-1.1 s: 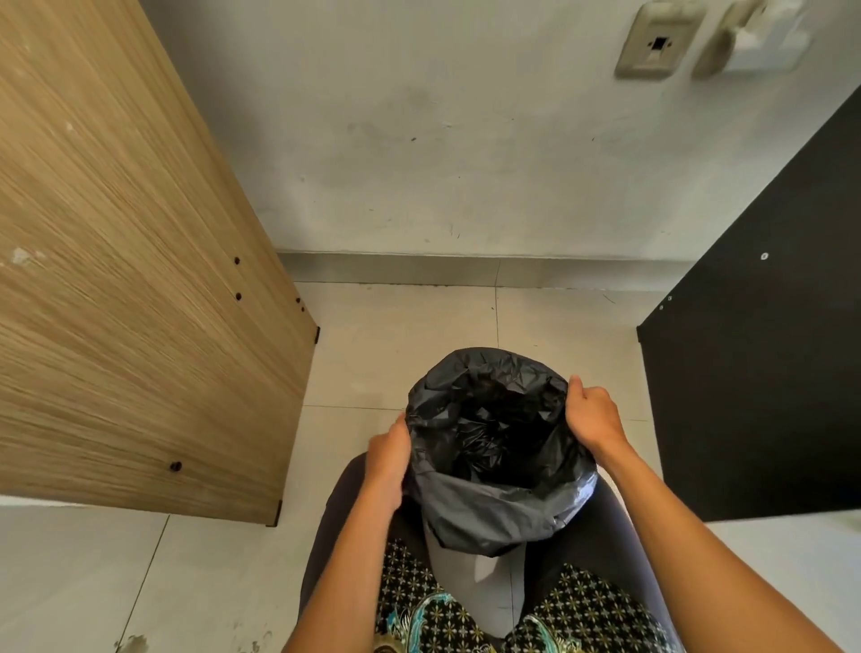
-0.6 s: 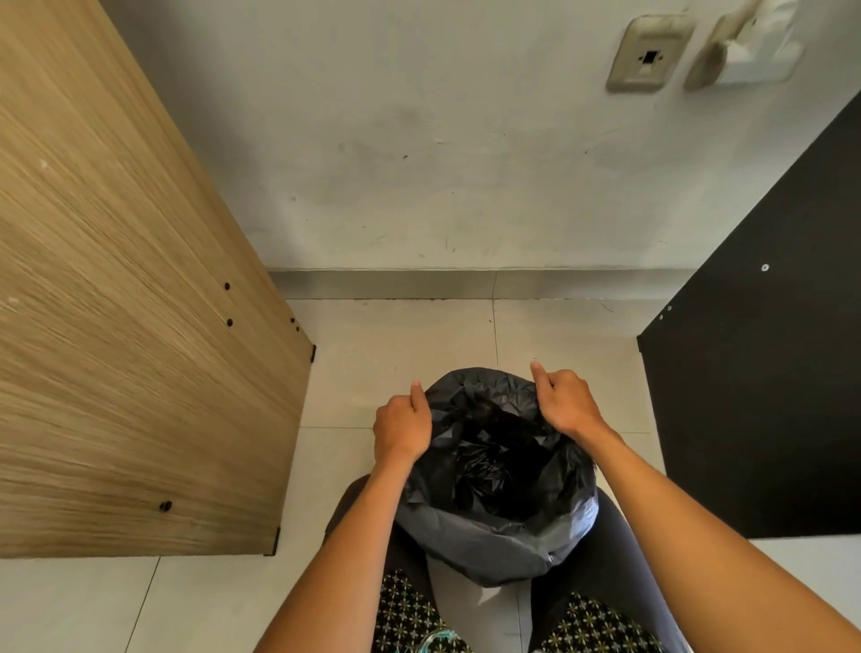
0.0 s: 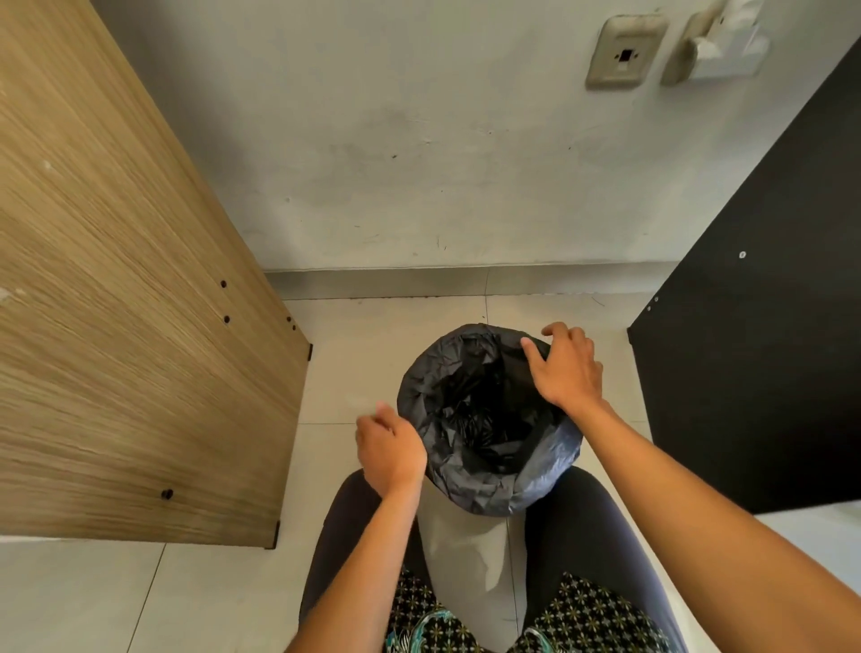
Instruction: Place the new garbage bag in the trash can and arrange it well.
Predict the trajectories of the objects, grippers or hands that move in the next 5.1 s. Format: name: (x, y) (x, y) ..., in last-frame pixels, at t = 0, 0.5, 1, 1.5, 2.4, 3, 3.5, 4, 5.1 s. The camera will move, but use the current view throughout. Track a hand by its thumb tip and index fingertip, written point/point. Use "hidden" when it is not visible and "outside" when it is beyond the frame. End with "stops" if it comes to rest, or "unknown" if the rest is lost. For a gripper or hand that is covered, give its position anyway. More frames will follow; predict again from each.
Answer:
black garbage bag: (487, 419) (489, 434) (490, 448) (493, 460) (483, 486) (481, 486) (481, 471) (480, 484) (479, 491)
left hand: (377, 404)/(385, 416) (433, 347)/(424, 377) (430, 355)/(414, 360) (508, 349)/(488, 371) (507, 360)/(481, 387) (474, 361)/(456, 392) (425, 362)/(422, 391) (491, 360)/(475, 385) (432, 355)/(435, 368)
right hand: (525, 339)/(546, 335) (536, 339)/(534, 380) (514, 333)/(526, 357) (539, 355)/(541, 395) (518, 357)/(515, 393) (512, 372)/(523, 410) (521, 363)/(522, 390) (512, 357)/(519, 398) (485, 344)/(482, 355)

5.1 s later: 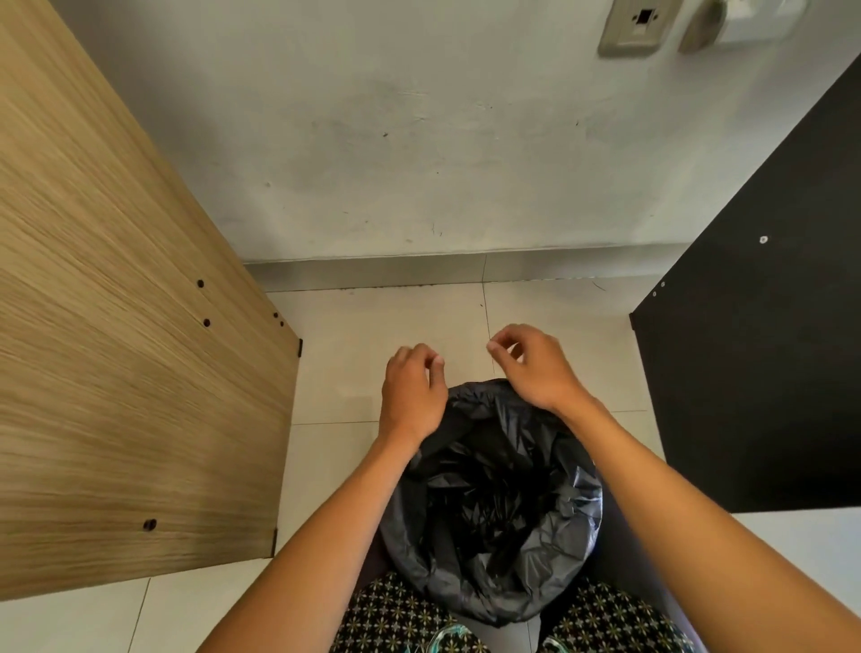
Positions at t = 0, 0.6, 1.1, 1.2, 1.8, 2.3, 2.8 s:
black garbage bag: (491, 501) (485, 487) (485, 484) (486, 486) (473, 454) (465, 453) (443, 358)
left hand: (434, 355)/(438, 368) (473, 479)/(468, 437) (489, 475)/(473, 418) (475, 471)/(427, 395) (485, 529)/(395, 403) (485, 531)/(393, 418) (451, 410)/(379, 322)
right hand: (491, 342)/(488, 353) (488, 470)/(479, 433) (487, 470)/(485, 417) (487, 486)/(511, 389) (493, 535)/(529, 396) (495, 524)/(512, 392) (466, 403)/(490, 310)

